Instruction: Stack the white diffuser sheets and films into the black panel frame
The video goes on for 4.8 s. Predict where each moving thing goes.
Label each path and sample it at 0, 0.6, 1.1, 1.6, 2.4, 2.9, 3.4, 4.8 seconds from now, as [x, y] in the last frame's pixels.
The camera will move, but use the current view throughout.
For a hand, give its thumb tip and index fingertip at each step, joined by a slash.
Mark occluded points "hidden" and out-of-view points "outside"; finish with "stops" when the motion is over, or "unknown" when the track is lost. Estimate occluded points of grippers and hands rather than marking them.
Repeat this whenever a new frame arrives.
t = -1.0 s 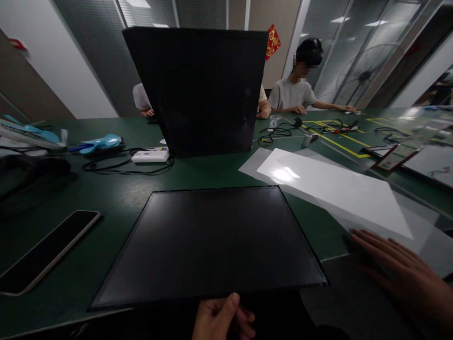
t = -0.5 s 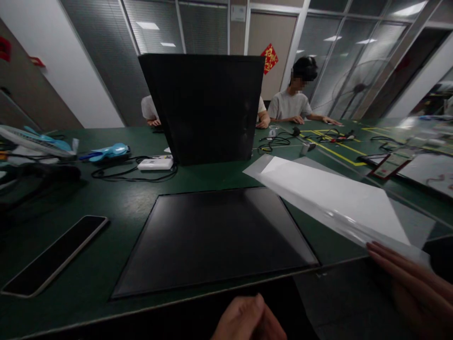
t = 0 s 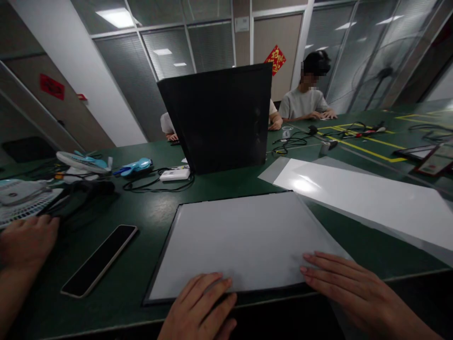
glossy translucent film: hidden [377, 215] hidden hidden [235, 244] [235, 244] [235, 244] hidden
white diffuser sheet: [357, 195] [357, 195] [357, 195] [357, 195] [357, 195] [347, 206] [333, 221] [232, 245]
frosted translucent film: [333, 188] [333, 188] [333, 188] [333, 188] [333, 188] [333, 188] [333, 188] [371, 209]
left hand: [223, 310]/[234, 298] [208, 293]/[218, 279] [215, 291]/[218, 268] [209, 290]/[207, 269] [212, 292]/[213, 281] [211, 291]/[212, 283] [206, 287]/[206, 274] [201, 281]/[205, 286]
right hand: [331, 287]/[303, 278] [358, 243]/[351, 216] unknown

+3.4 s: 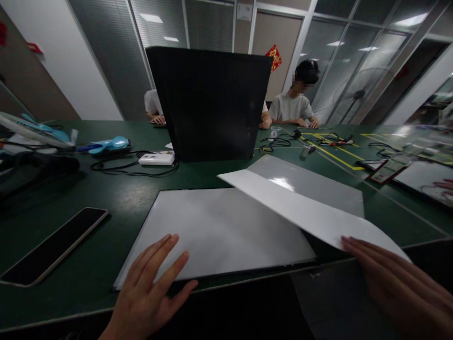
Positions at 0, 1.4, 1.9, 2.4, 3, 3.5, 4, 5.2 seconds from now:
white diffuser sheet: [308, 212] [216, 230] [216, 230] [216, 230] [216, 230] [216, 230] [216, 230] hidden
frosted translucent film: [311, 187] [337, 205] [314, 203] [286, 201] [212, 232] [216, 231] [217, 230] hidden
left hand: [185, 271]/[187, 257] [181, 265]/[185, 269] [179, 263]/[182, 267] [181, 264]/[186, 268] [182, 273]/[189, 268] [183, 274]/[192, 267] [175, 273]/[187, 263] unknown
right hand: [363, 278]/[352, 249] [363, 272]/[357, 241] unknown

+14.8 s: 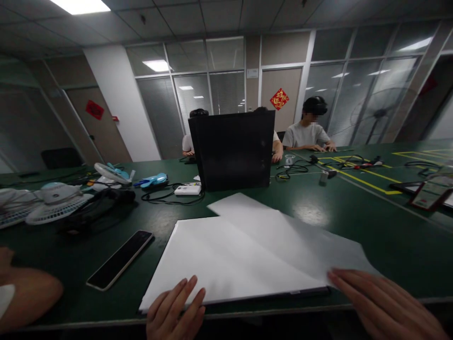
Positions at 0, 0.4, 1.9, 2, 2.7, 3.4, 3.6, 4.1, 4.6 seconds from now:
black panel frame: [237, 260] [237, 260] [254, 215] [253, 215] [253, 216] [243, 218] [248, 219] [282, 221] [285, 223]
white diffuser sheet: [230, 259] [230, 259] [253, 214] [252, 214] [255, 212] [244, 212] [250, 211] [298, 208] [332, 216]
frosted translucent film: [290, 241] [236, 248] [260, 210] [258, 209] [266, 202] [287, 209] stops
left hand: [196, 301]/[203, 294] [197, 303]/[207, 292] [199, 201]/[198, 207] [199, 201]/[200, 207] [213, 206]/[212, 208] [213, 208]/[214, 210] [218, 207]/[220, 209] [255, 207]/[254, 210] [261, 209]/[260, 211]
right hand: [360, 309]/[335, 285] [292, 291]/[275, 276] unknown

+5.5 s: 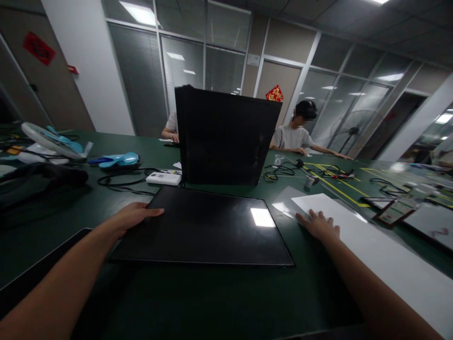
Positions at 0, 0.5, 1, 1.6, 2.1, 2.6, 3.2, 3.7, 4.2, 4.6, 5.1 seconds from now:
black panel frame: [209, 227] [208, 228] [213, 227] [216, 228] [232, 240] [233, 239] [221, 229] stops
glossy translucent film: hidden hidden hidden [330, 218] [325, 222] [326, 223] [320, 219] [250, 224] [224, 228] stops
white diffuser sheet: [368, 247] [341, 232] stops
left hand: [167, 208]/[163, 215] [159, 215]/[151, 220] [160, 218]/[150, 218] [160, 216]/[152, 217] [172, 218]/[165, 215] [170, 214]/[163, 208] [165, 208]/[157, 202] [166, 210]/[161, 203] [167, 213]/[162, 205] stops
right hand: [303, 219]/[309, 214] [318, 229]/[329, 221] unknown

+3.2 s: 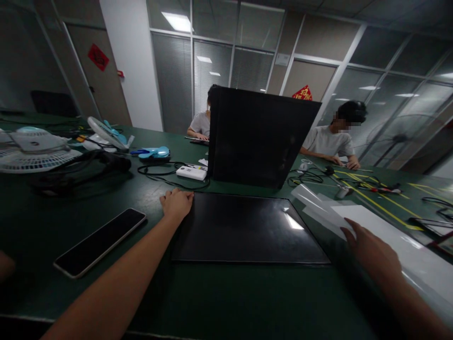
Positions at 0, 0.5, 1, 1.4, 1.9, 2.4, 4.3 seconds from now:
glossy translucent film: [357, 234] [274, 227] [248, 227] [247, 226] [247, 226] [247, 226] hidden
glossy translucent film: hidden hidden hidden hidden [377, 246] [373, 244] [247, 227]
white diffuser sheet: [400, 250] [400, 250] [400, 250] [400, 250] [400, 250] [400, 250] [407, 258]
left hand: [194, 199]/[187, 193] [195, 202]/[190, 194] [196, 204]/[191, 197] [196, 205]/[191, 197] [197, 205]/[191, 197] [197, 207]/[192, 199] [199, 209]/[196, 199]
right hand: [342, 232]/[346, 222] [276, 240]/[268, 225] [253, 253]/[241, 238] [318, 232]/[318, 219] [368, 258]/[380, 254] [374, 255]/[383, 253] [383, 267]/[391, 266]

